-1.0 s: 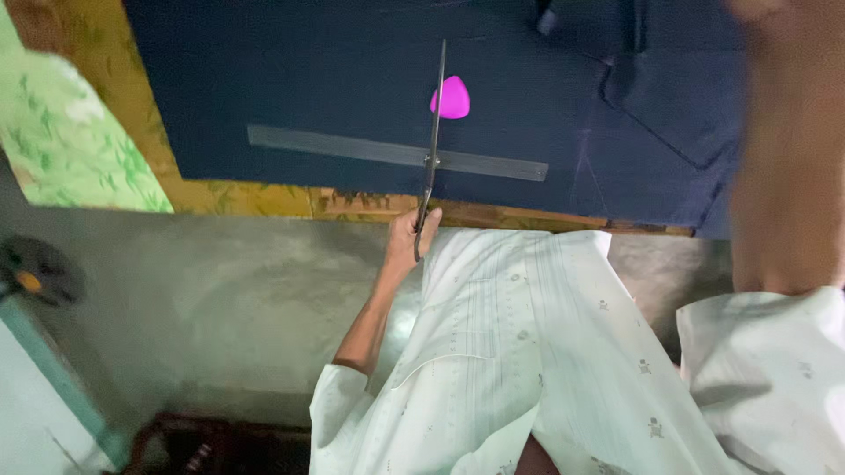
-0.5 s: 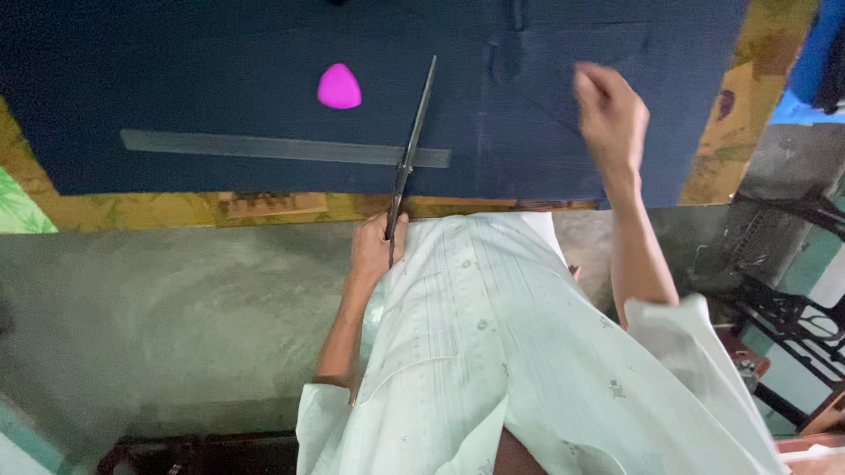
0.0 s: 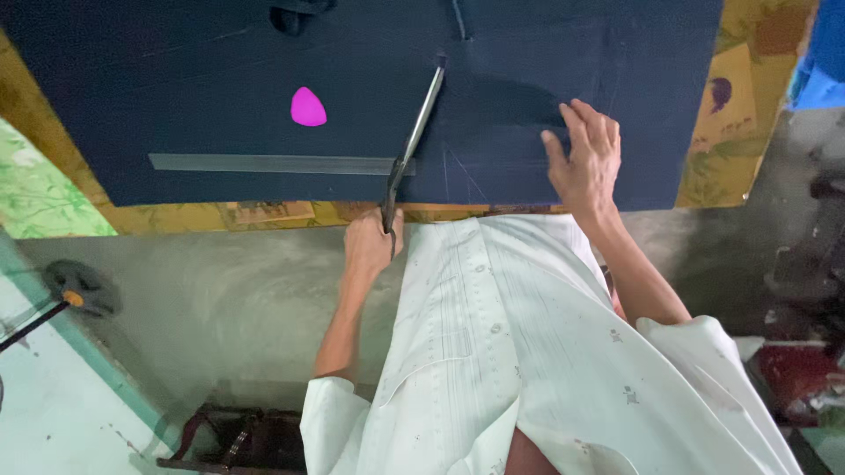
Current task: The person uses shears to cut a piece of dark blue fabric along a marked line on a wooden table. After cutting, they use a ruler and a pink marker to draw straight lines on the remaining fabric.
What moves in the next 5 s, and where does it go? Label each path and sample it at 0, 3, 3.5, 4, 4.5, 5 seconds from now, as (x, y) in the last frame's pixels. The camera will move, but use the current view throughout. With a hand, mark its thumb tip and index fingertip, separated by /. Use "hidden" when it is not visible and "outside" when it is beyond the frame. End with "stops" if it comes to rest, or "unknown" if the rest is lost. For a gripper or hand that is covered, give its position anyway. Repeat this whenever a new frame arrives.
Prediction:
large metal tailor's shears: (400, 168) (311, 207) (302, 201) (301, 217) (322, 210) (351, 199)
left hand: (398, 211)/(387, 225) (356, 233)/(372, 242) (339, 227)/(359, 239) (342, 242)/(351, 257) (360, 245)/(364, 264) (368, 221)/(364, 243)
right hand: (547, 138)/(565, 110) outside (602, 250)/(597, 246) (493, 200)/(489, 194) (391, 141)/(388, 127) (390, 142)/(387, 129)

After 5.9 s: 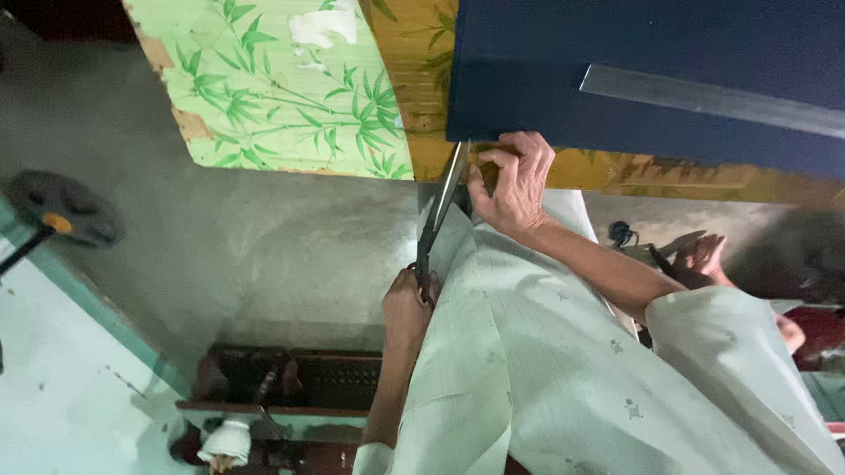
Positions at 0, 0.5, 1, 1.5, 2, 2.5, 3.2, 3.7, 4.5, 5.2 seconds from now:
large metal tailor's shears: (429, 231) (432, 206) (437, 204) (436, 206) (437, 202) (437, 203) (434, 204) (436, 198) (438, 178) (438, 153)
left hand: (433, 275)/(421, 280) (437, 252)/(425, 258) (442, 251)/(431, 259) (444, 249)/(432, 252) (442, 252)/(431, 252) (443, 247)/(431, 259) (437, 248)/(429, 268) (443, 243)/(426, 254) (443, 223)/(429, 245) (442, 188)/(433, 206)
right hand: (477, 167)/(491, 152) (467, 130)/(476, 113) (466, 123)/(471, 109) (464, 117)/(465, 105) (463, 110)/(463, 99) (464, 110)/(462, 97) (460, 103)/(459, 94) (469, 110)/(465, 96) (467, 106)/(466, 96) (469, 98)/(467, 91)

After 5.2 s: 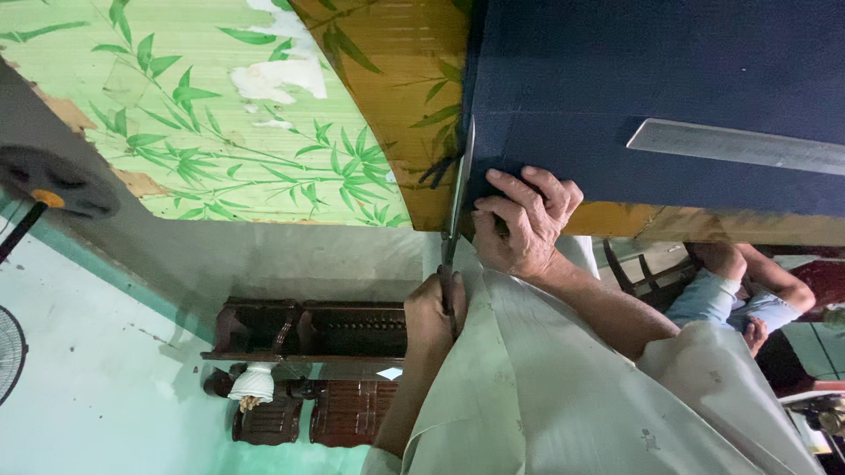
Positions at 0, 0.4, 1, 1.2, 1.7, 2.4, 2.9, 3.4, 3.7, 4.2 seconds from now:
large metal tailor's shears: (452, 235) (449, 233) (456, 214) (458, 211) (453, 206) (456, 188) (452, 195) (457, 168) stops
left hand: (459, 277)/(450, 294) (458, 286)/(446, 307) (464, 258)/(457, 274) (465, 255)/(457, 277) (464, 249)/(453, 261) (465, 231)/(458, 251) (468, 244)/(454, 259) (466, 212)/(462, 223) (467, 212)/(465, 226) (467, 215)/(461, 233)

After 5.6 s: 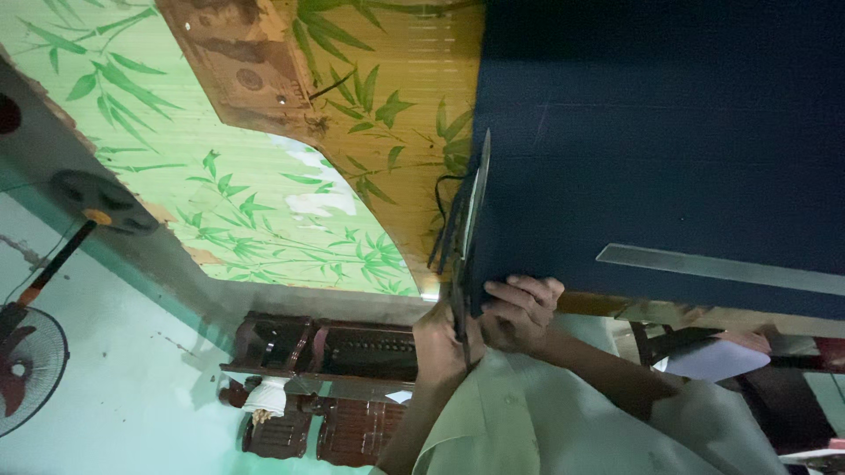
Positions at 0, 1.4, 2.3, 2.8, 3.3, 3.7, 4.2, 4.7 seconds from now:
left hand: (470, 311)/(464, 311) (475, 322)/(469, 322) (475, 313)/(468, 319) (464, 311)/(461, 313) (474, 324)/(464, 332) (462, 312)/(453, 323) (462, 315)/(454, 320) (467, 326)/(457, 335)

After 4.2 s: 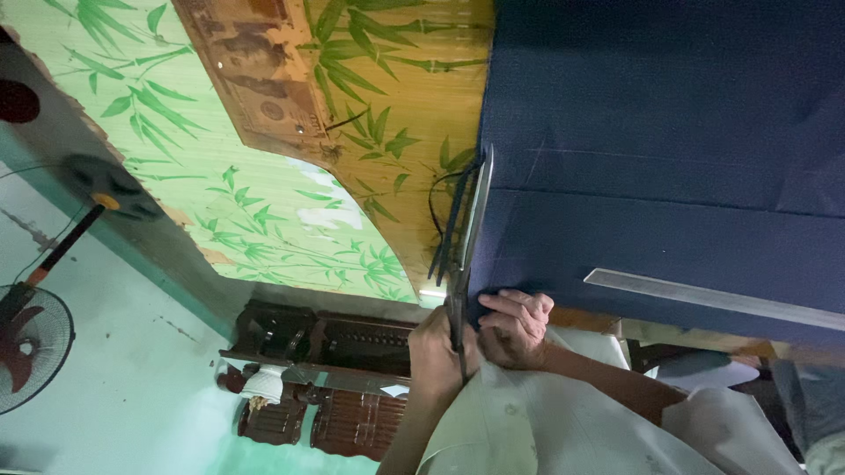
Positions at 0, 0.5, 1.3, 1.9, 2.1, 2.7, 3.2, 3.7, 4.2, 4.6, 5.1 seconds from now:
large metal tailor's shears: (461, 270) (456, 276) (501, 267) (494, 242) (490, 242) (462, 265) (530, 203) (523, 195) (516, 190) (515, 192) (505, 187)
left hand: (467, 327)/(459, 331) (471, 338)/(461, 346) (486, 316)/(468, 327) (465, 296)/(441, 289) (466, 291)/(445, 280) (457, 284)/(457, 274) (455, 268)/(461, 251) (452, 262)/(453, 251) (446, 259)/(445, 247) (447, 256)/(446, 247) (437, 255)/(432, 253)
right hand: (487, 318)/(487, 322) (480, 318)/(482, 318) (595, 317)/(616, 302) (577, 312)/(584, 299) (582, 315)/(588, 305) (690, 231)/(738, 210) (672, 223)/(712, 199) (662, 213)/(698, 190) (662, 212)/(693, 189) (666, 212)/(695, 186) (679, 211)/(699, 190)

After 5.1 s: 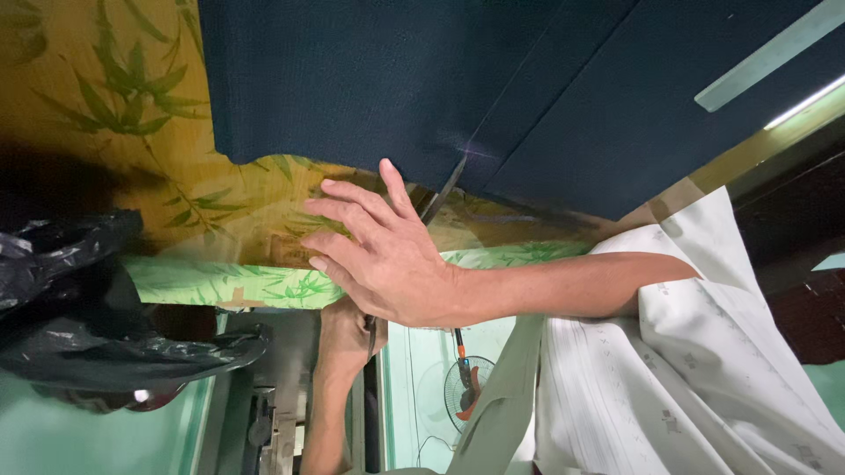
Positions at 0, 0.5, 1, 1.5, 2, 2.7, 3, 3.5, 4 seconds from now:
large metal tailor's shears: (430, 211) (431, 210) (431, 208) (427, 207) (427, 202) (424, 190) (425, 187) stops
left hand: (381, 310)/(373, 312) (382, 305)/(379, 301) (379, 306)/(372, 311) (381, 307)/(375, 310) (405, 299)/(390, 270) (411, 247)/(377, 202) (411, 242)/(373, 195) (410, 248)/(374, 201) (411, 249)/(375, 202)
right hand: (322, 267)/(317, 248) (322, 264)/(317, 244) (323, 260)/(317, 239) (322, 261)/(315, 238) (317, 262)/(303, 236) (327, 244)/(313, 219) (330, 240)/(315, 213) (330, 250)/(310, 224) (327, 251)/(309, 219)

